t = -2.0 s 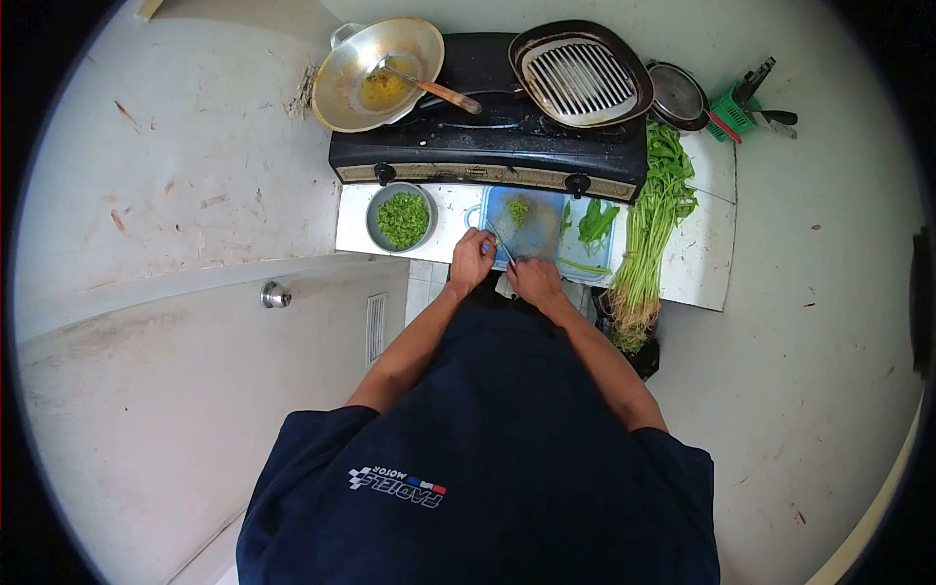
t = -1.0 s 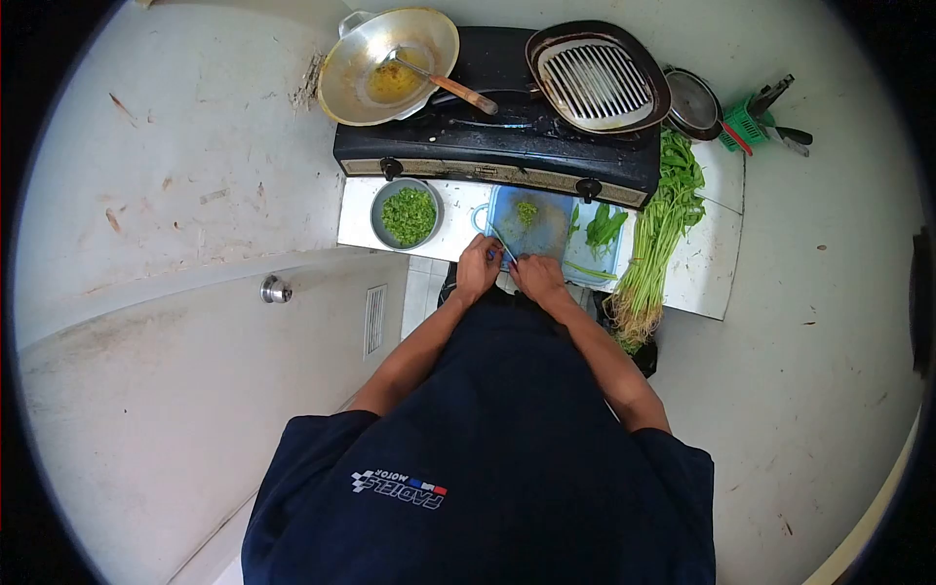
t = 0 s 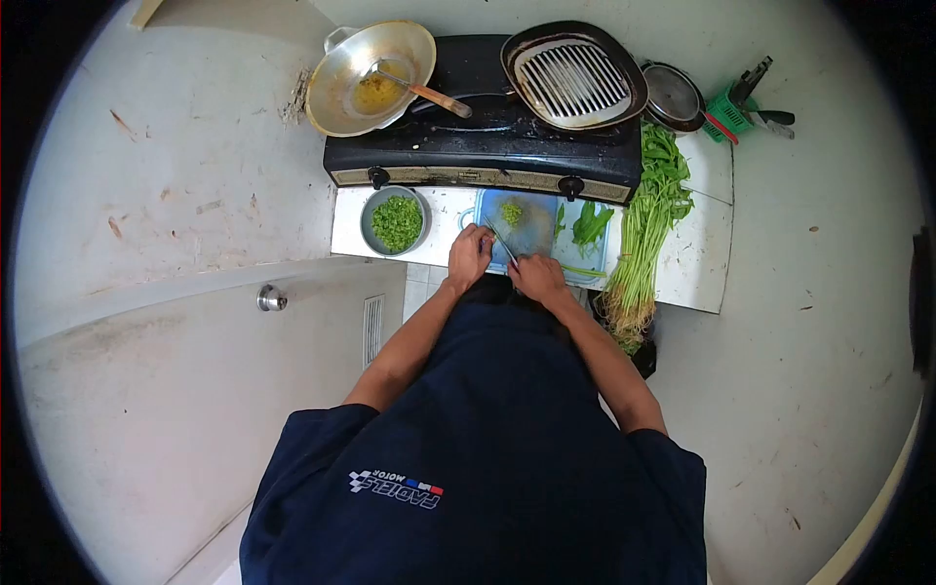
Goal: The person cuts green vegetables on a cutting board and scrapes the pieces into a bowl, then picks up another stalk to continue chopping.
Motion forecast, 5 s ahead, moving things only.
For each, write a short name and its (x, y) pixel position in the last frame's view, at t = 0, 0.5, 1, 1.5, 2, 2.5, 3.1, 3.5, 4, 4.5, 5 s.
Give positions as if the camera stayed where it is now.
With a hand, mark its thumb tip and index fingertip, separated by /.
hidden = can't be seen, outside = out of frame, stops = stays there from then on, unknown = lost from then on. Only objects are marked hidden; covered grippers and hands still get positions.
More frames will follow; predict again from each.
right hand: (509, 265)/(523, 270) (504, 262)/(515, 270) (507, 271)/(522, 279) (502, 264)/(519, 271) (499, 257)/(514, 265) stops

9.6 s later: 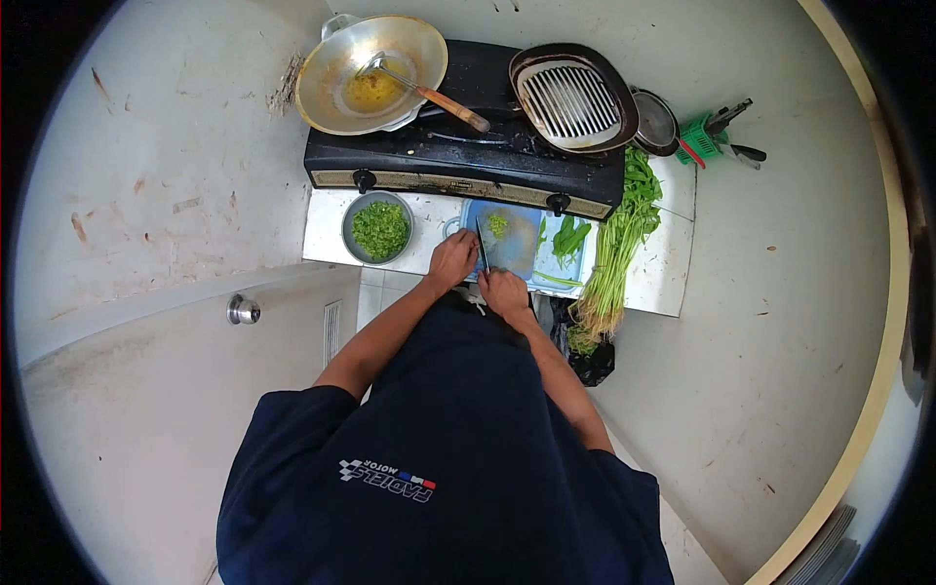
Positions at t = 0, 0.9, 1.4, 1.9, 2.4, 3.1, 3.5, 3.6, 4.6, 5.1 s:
kitchen knife with red handle: (483, 254) (483, 252) (485, 253) (483, 253) (487, 255) (488, 260) (496, 263) (496, 262) (511, 265) (524, 272)
left hand: (474, 249)/(474, 245) (476, 248)/(473, 245) (476, 248)/(473, 244) (477, 248)/(473, 245) (476, 248)/(472, 244) (476, 244)/(471, 240) (476, 243)/(471, 240) (476, 243)/(471, 240) (490, 271)/(513, 248) (488, 261)/(506, 238)
right hand: (480, 274)/(492, 283) (478, 271)/(490, 279) (484, 274)/(495, 282) (479, 273)/(492, 281) (488, 274)/(499, 282) (489, 278)/(501, 286) (496, 285)/(508, 291) (497, 284)/(508, 289) (517, 281)/(526, 273) (535, 297)/(546, 296)

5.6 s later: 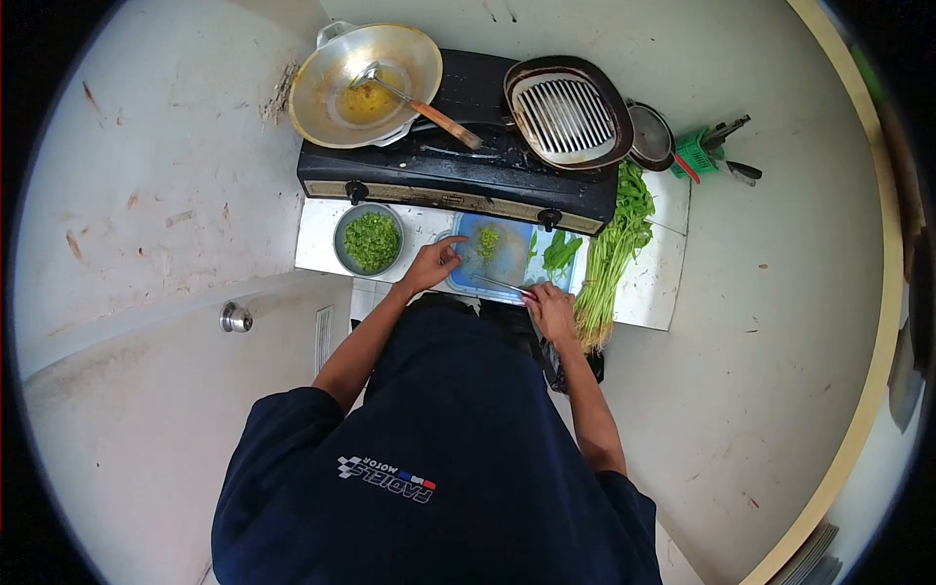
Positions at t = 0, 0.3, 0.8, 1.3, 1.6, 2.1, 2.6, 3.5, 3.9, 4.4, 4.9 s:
kitchen knife with red handle: (510, 287) (508, 261) (497, 258) (492, 257) (488, 262) (487, 257) (494, 264) (516, 267) (567, 299) (591, 326) (588, 330)
long green stalk: (552, 296) (552, 296) (552, 296) (552, 296) (552, 296) (552, 296) (552, 296) (552, 296) (552, 296) (552, 296) (570, 302)
left hand: (457, 262)/(467, 239) (457, 263)/(465, 244) (452, 256)/(459, 236) (449, 249)/(454, 228) (444, 248)/(448, 226) (446, 249)/(451, 227) (463, 268)/(476, 235) (482, 262)/(492, 226) (518, 275)/(528, 260) (554, 300)/(572, 286) (562, 299)/(575, 287)
right hand: (526, 299)/(532, 292) (526, 269)/(529, 261) (515, 271)/(518, 261) (504, 273)/(511, 265) (498, 277)/(506, 270) (488, 274)/(499, 274) (503, 281)/(514, 277) (517, 284)/(516, 293) (563, 315)/(559, 322) (586, 344)/(581, 348) (584, 348)/(580, 350)

